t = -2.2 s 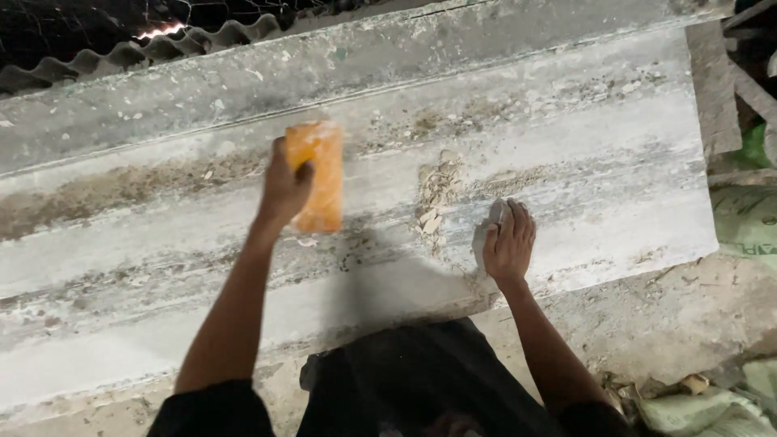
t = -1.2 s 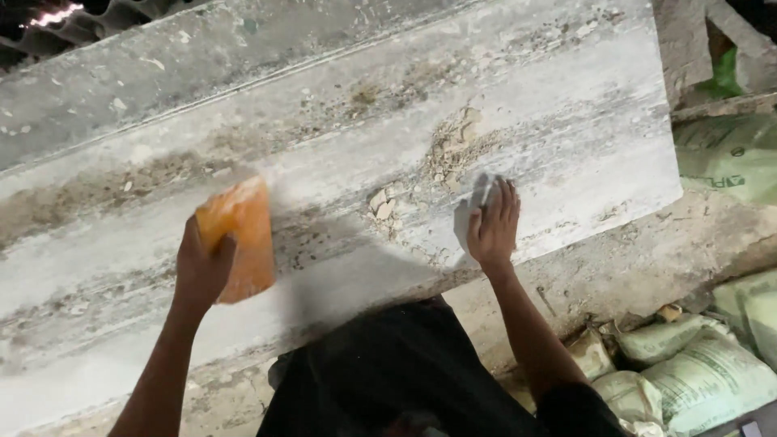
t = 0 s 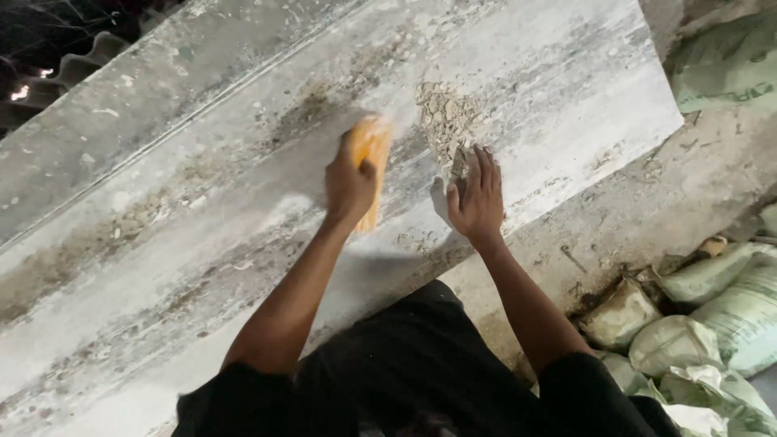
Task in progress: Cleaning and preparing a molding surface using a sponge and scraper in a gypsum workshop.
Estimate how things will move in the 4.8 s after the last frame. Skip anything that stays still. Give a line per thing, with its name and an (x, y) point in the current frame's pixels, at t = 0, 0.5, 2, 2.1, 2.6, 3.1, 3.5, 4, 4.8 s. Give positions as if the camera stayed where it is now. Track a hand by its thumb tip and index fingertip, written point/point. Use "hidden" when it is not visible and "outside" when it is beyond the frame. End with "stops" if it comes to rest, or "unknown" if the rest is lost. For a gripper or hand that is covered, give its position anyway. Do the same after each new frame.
orange plastic scraper: (370, 170) (284, 195) (460, 197) (407, 245) (366, 293) (350, 329) (460, 269) (408, 271) (443, 259)
small metal scraper: (463, 164) (461, 163) (519, 228) (491, 236) hidden hidden hidden hidden (494, 257)
left hand: (366, 160)/(353, 124) (272, 187)/(255, 164) (460, 207)/(481, 203) (401, 260)/(419, 255) (379, 304)/(381, 304) (349, 341)/(367, 333) (461, 279)/(468, 275) (408, 287)/(419, 276) (439, 275)/(453, 266)
right hand: (452, 183)/(472, 151) (450, 184)/(472, 150) (515, 226)/(544, 207) (506, 233)/(502, 235) (494, 282)/(472, 263) (473, 296)/(446, 274) (479, 289)/(451, 266) (488, 286)/(450, 266) (512, 255)/(471, 245)

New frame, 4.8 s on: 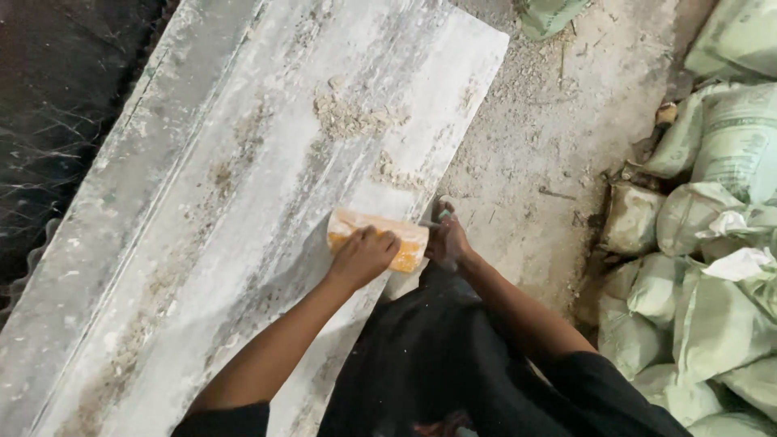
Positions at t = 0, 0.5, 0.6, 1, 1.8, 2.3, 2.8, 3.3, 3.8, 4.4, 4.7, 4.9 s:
orange plastic scraper: (378, 239) (446, 140) (429, 163) (491, 85) (491, 27) (365, 214) (438, 44) (438, 54) (426, 60) (454, 13) (420, 56) outside
pile of gypsum scraps: (350, 117) (350, 117) (350, 117) (350, 117) (350, 117) (350, 117) (404, 26) (341, 100) stops
left hand: (382, 254)/(389, 240) (451, 152)/(458, 134) (435, 174)/(443, 155) (497, 93)/(499, 86) (506, 28)/(506, 29) (378, 236)/(380, 208) (451, 59)/(456, 54) (447, 65)/(451, 50) (434, 77)/(442, 54) (457, 32)/(469, 8) (432, 70)/(441, 55) (436, 2)/(439, 1)
right hand: (446, 208)/(413, 220) (506, 127)/(465, 139) (507, 119)/(469, 130) (503, 128)/(468, 140) (517, 94)/(492, 106) (474, 63)/(477, 36) (515, 37)/(509, 30) (506, 50)/(499, 60) (474, 56)/(484, 45) (474, 58)/(491, 28) (479, 52)/(493, 26) (480, 51)/(489, 26)

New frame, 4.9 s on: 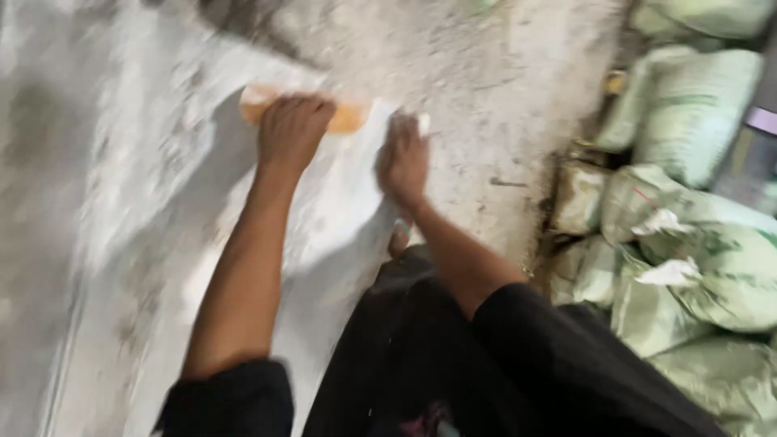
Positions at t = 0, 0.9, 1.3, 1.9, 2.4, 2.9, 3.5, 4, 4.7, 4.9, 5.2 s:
orange plastic scraper: (306, 109) (237, 296) (253, 221) (275, 94) (226, 212) (267, 88) (149, 280) (130, 287) (158, 220) (150, 257) (151, 275)
small metal scraper: hidden (327, 160) (327, 164) (328, 168) (321, 161) (310, 142) (297, 120) stops
pile of gypsum scraps: (235, 232) (235, 232) (235, 232) (260, 28) hidden hidden hidden hidden hidden hidden hidden
left hand: (321, 117)/(326, 112) (243, 310)/(248, 291) (267, 235)/(272, 223) (296, 96)/(294, 98) (243, 225)/(245, 200) (274, 115)/(261, 72) (135, 256)/(99, 247) (126, 289)/(121, 261) (170, 229)/(168, 225) (164, 262)/(162, 251) (163, 276)/(160, 275)
right hand: (389, 147)/(395, 119) (326, 175)/(331, 140) (326, 180)/(325, 147) (335, 172)/(331, 143) (324, 181)/(319, 147) (318, 183)/(313, 149) (299, 141)/(290, 105) (306, 143)/(296, 110) (306, 137)/(293, 107) (305, 141)/(294, 108) (303, 135)/(291, 101)

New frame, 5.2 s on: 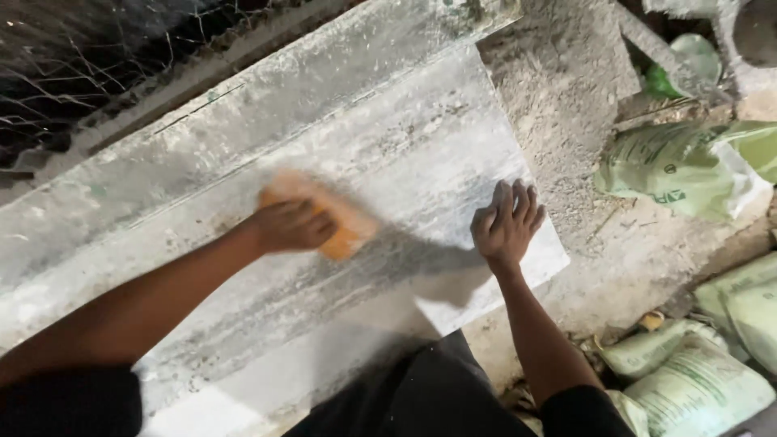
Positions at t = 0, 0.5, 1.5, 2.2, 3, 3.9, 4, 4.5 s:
orange plastic scraper: (319, 214) (359, 195) (446, 148) (482, 129) (331, 303) (242, 389) (287, 401) (285, 395)
small metal scraper: (500, 194) (502, 194) hidden hidden (498, 193) (439, 316) (433, 314) (403, 324)
left hand: (326, 221)/(325, 219) (378, 204)/(380, 202) (449, 159)/(448, 158) (482, 147)/(494, 140) (336, 341)/(329, 317) (248, 401)/(243, 386) (278, 407)/(276, 389) (275, 393)/(272, 391)
right hand: (493, 206)/(507, 179) (491, 209)/(503, 184) (491, 212)/(506, 185) (484, 211)/(498, 181) (500, 203)/(510, 181) (430, 336)/(433, 300) (427, 333)/(427, 295) (384, 359)/(374, 318)

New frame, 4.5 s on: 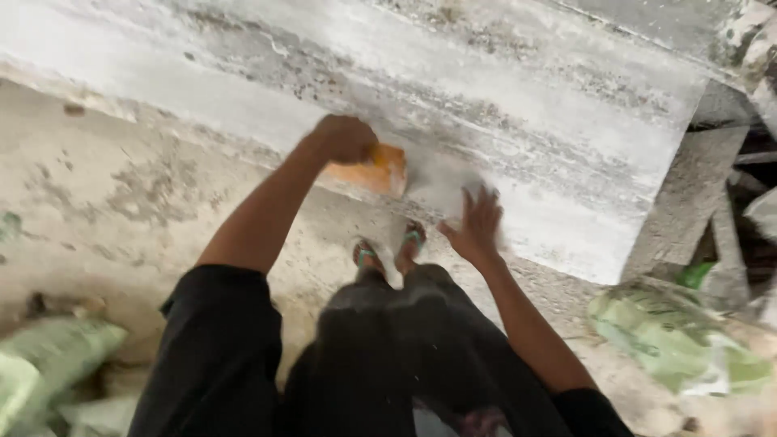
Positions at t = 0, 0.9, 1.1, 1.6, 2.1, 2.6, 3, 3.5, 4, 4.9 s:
orange plastic scraper: (368, 169) (379, 181) (171, 223) (98, 251) outside outside outside outside outside outside
small metal scraper: (488, 212) (445, 179) (392, 169) (160, 168) outside outside outside outside outside hidden
left hand: (366, 158)/(362, 157) (369, 182)/(365, 181) (190, 237)/(181, 230) (97, 266)/(92, 263) outside outside outside outside outside outside
right hand: (440, 227)/(469, 189) (447, 189)/(440, 177) (395, 176)/(387, 171) (141, 168)/(168, 180) outside outside outside outside outside outside

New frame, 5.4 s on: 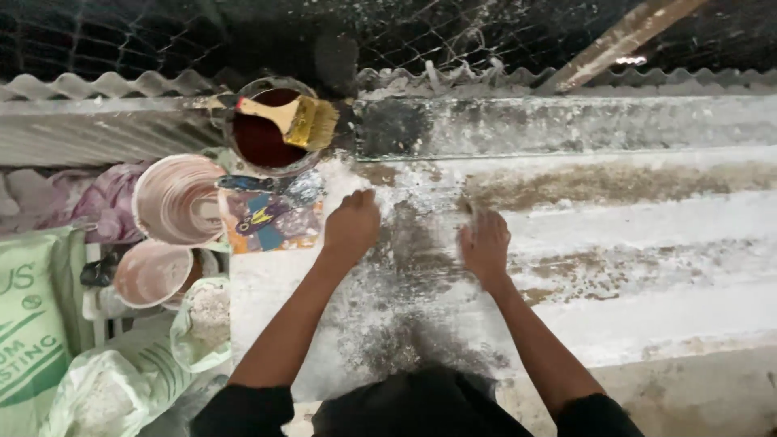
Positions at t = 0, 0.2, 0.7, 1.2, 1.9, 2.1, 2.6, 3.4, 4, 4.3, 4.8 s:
long green cornice mold with gray back: (595, 127) (595, 127) (631, 132) (639, 142) (618, 169) (617, 188) (619, 260) (646, 301) (614, 312) (616, 313) (621, 312)
left hand: (371, 213)/(366, 197) (420, 154)/(423, 127) (429, 137)/(424, 100) (438, 160)/(430, 124) (445, 227)/(452, 214) (442, 259)/(448, 242) (388, 342)/(388, 303) (476, 367)/(497, 342) (487, 371)/(513, 348) (499, 379)/(515, 347) (501, 384)/(505, 342)
right hand: (460, 227)/(471, 208) (478, 215)/(494, 189) (488, 214)/(503, 189) (515, 204)/(526, 185) (660, 170)/(654, 168) (654, 201)/(650, 206) (604, 286)/(586, 282) (664, 330)/(661, 333) (594, 332)/(592, 303) (538, 373)/(529, 317) (537, 371)/(529, 317)

